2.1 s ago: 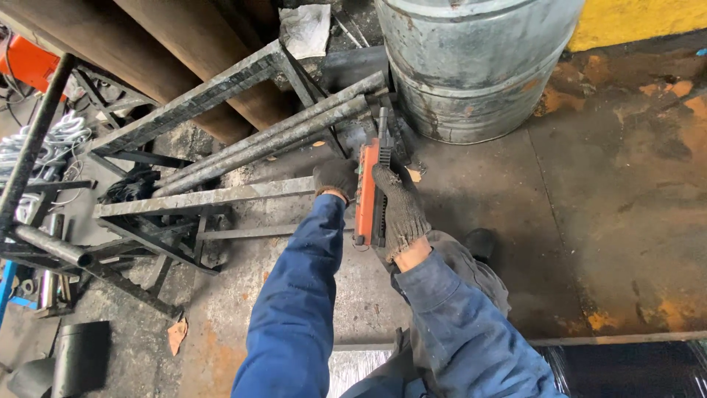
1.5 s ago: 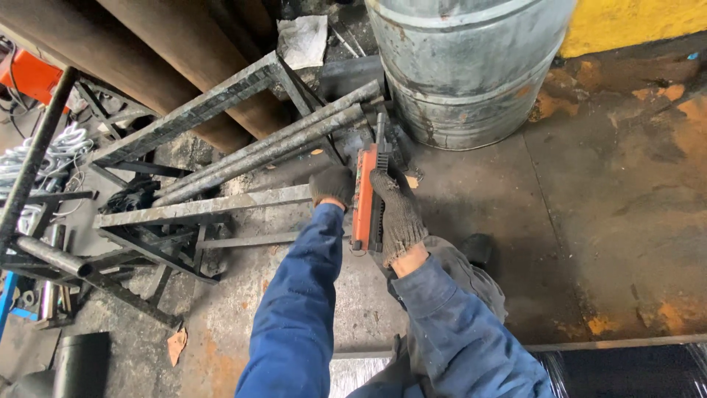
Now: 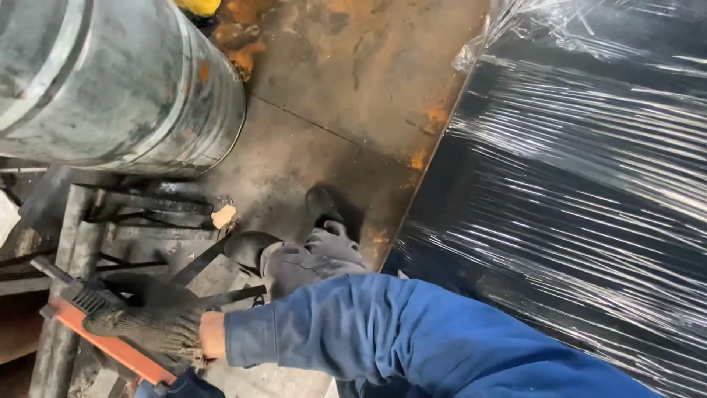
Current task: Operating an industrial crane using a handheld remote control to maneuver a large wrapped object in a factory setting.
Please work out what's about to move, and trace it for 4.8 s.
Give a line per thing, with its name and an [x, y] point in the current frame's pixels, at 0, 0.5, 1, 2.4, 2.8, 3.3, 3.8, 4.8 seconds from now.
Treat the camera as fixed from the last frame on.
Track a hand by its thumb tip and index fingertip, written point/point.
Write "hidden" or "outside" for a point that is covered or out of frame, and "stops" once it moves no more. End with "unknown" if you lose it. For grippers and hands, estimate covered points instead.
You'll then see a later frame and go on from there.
orange crane remote control: [110, 337] [92, 366] outside hidden hidden hidden hidden hidden
left hand: [172, 337]/[156, 328] [185, 365]/[184, 362] outside unknown
right hand: [180, 348]/[171, 339] [159, 380]/[148, 359] outside unknown

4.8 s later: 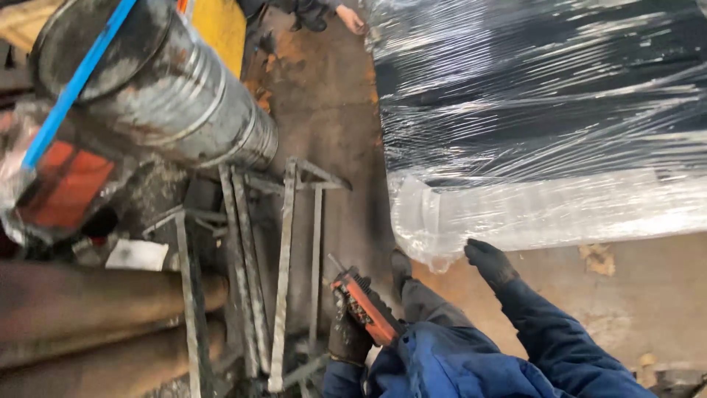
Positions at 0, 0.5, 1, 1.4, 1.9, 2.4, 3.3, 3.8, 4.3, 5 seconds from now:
orange crane remote control: [366, 306] [398, 393] outside outside outside outside outside outside outside outside
left hand: [340, 297]/[361, 282] [370, 381]/[395, 359] [589, 377]/[605, 361] outside outside outside outside outside outside outside
right hand: [467, 251]/[468, 244] [491, 339]/[481, 323] outside/[697, 393] outside outside outside outside outside outside outside

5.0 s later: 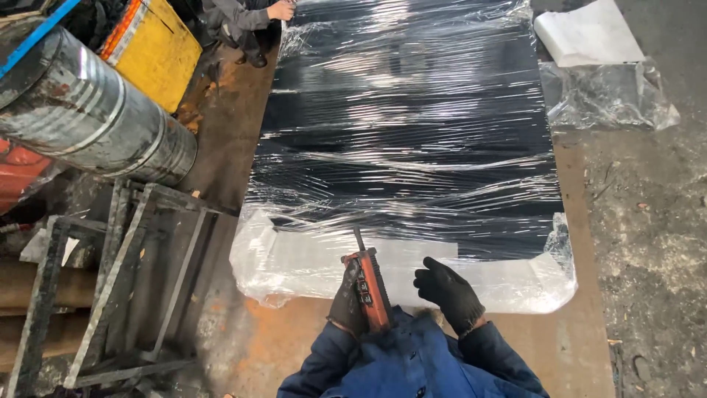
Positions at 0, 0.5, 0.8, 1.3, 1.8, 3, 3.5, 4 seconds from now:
orange crane remote control: [369, 289] [366, 288] [364, 292] [358, 294] [361, 296] [346, 312] [331, 305] [315, 309]
large black plastic-wrapped panel: [405, 133] [405, 133] [405, 133] [405, 133] [405, 133] [405, 133] [361, 146] [342, 138]
left hand: [354, 262]/[370, 251] [352, 264]/[368, 254] [350, 269]/[365, 259] [342, 271]/[356, 261] [344, 274]/[359, 267] [331, 288]/[346, 279] [315, 289]/[328, 288] [302, 294]/[314, 296]
right hand: [440, 267]/[427, 260] [439, 270]/[426, 262] [438, 273]/[427, 266] [435, 272]/[425, 267] [437, 277]/[429, 269] [444, 294]/[434, 291] [454, 289]/[438, 293] [414, 246]/[402, 249]

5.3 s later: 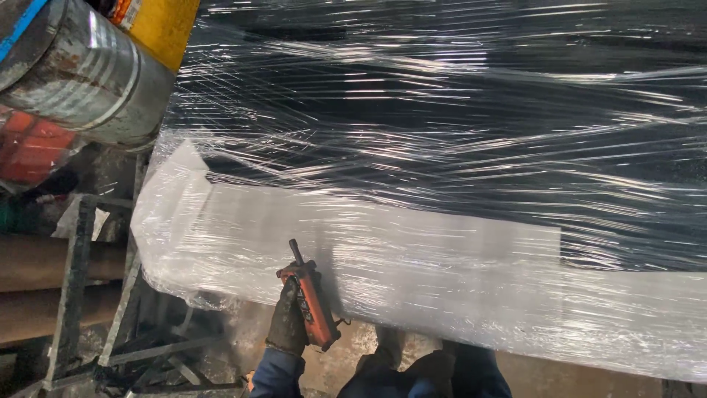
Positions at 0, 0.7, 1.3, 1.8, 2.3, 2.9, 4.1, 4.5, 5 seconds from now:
orange crane remote control: [312, 303] [282, 288] [280, 277] [265, 239] [274, 235] [285, 235] [294, 227] [296, 232] [337, 241]
large black plastic-wrapped panel: [431, 155] [429, 155] [413, 162] [405, 198] [404, 178] [425, 147] [425, 153] [413, 160] [430, 180]
left hand: [290, 284]/[308, 272] [247, 272]/[269, 247] [245, 263]/[269, 239] [251, 248]/[261, 233] [258, 244]/[268, 226] [269, 239]/[280, 223] [279, 231]/[289, 217] [280, 235]/[290, 219] [320, 243]/[329, 227]
right hand: [565, 267]/[543, 254] [621, 266]/[601, 249] [622, 297]/[607, 278] [580, 295]/[568, 279] [610, 306]/[604, 284] [666, 334]/[667, 306] [669, 354]/[685, 332] [644, 376]/[664, 358] [494, 282]/[518, 263]

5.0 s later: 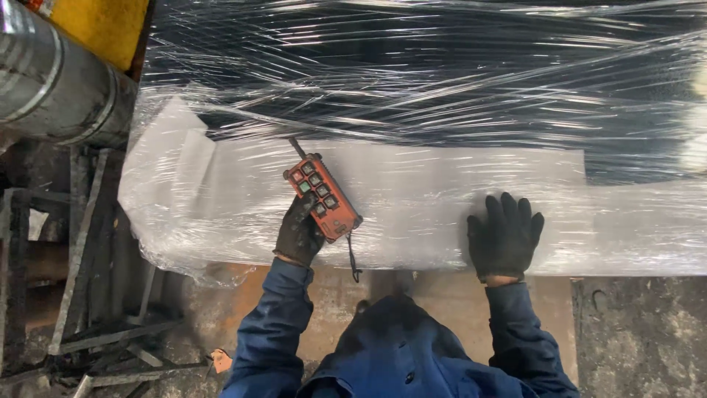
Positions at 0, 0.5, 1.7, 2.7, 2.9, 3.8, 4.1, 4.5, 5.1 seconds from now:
orange crane remote control: [323, 198] [370, 177] [472, 157] [509, 149] [518, 143] [553, 35] [564, 0] outside [401, 61]
large black plastic-wrapped panel: [420, 116] [446, 102] [495, 141] [569, 82] [575, 73] outside outside outside [496, 9]
left hand: [306, 200]/[313, 185] [358, 176]/[364, 160] [462, 164]/[463, 150] [518, 157]/[504, 133] [527, 151]/[514, 125] [561, 43]/[548, 14] [572, 10]/outside outside [411, 75]/[395, 34]
right hand: [469, 219]/[489, 199] [508, 197]/[525, 180] [613, 183]/[622, 172] [645, 160]/[662, 152] [653, 155]/[668, 146] [636, 49]/[664, 19] [640, 24]/[669, 0] [660, 22]/[696, 0] [490, 90]/[522, 63]

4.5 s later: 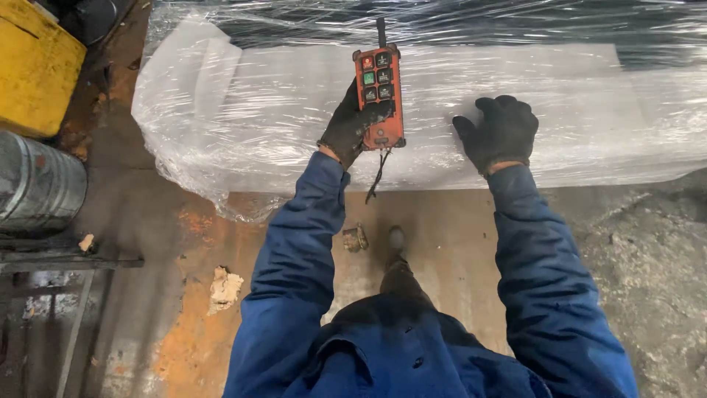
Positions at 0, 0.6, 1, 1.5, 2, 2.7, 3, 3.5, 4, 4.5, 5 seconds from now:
orange crane remote control: [379, 97] [235, 174] [229, 172] [247, 169] [243, 177] [233, 151] [233, 140] [219, 85] [192, 39] outside outside
large black plastic-wrapped panel: [431, 66] [302, 131] [290, 103] [294, 85] [308, 63] [304, 41] [298, 36] outside outside outside outside
left hand: [382, 114]/[373, 76] [240, 189]/[230, 149] [231, 184]/[228, 151] [248, 177]/[244, 149] [245, 182]/[239, 157] [232, 156]/[225, 134] [232, 140]/[224, 120] [220, 90]/[211, 68] [192, 40]/[184, 20] [201, 5]/outside outside
right hand: [454, 125]/[477, 108] [314, 196]/[335, 172] [297, 184]/[314, 161] [308, 169]/[318, 157] [304, 170]/[311, 158] [295, 142]/[298, 126] [292, 125]/[295, 110] [276, 72]/[279, 55] [250, 15]/outside outside outside

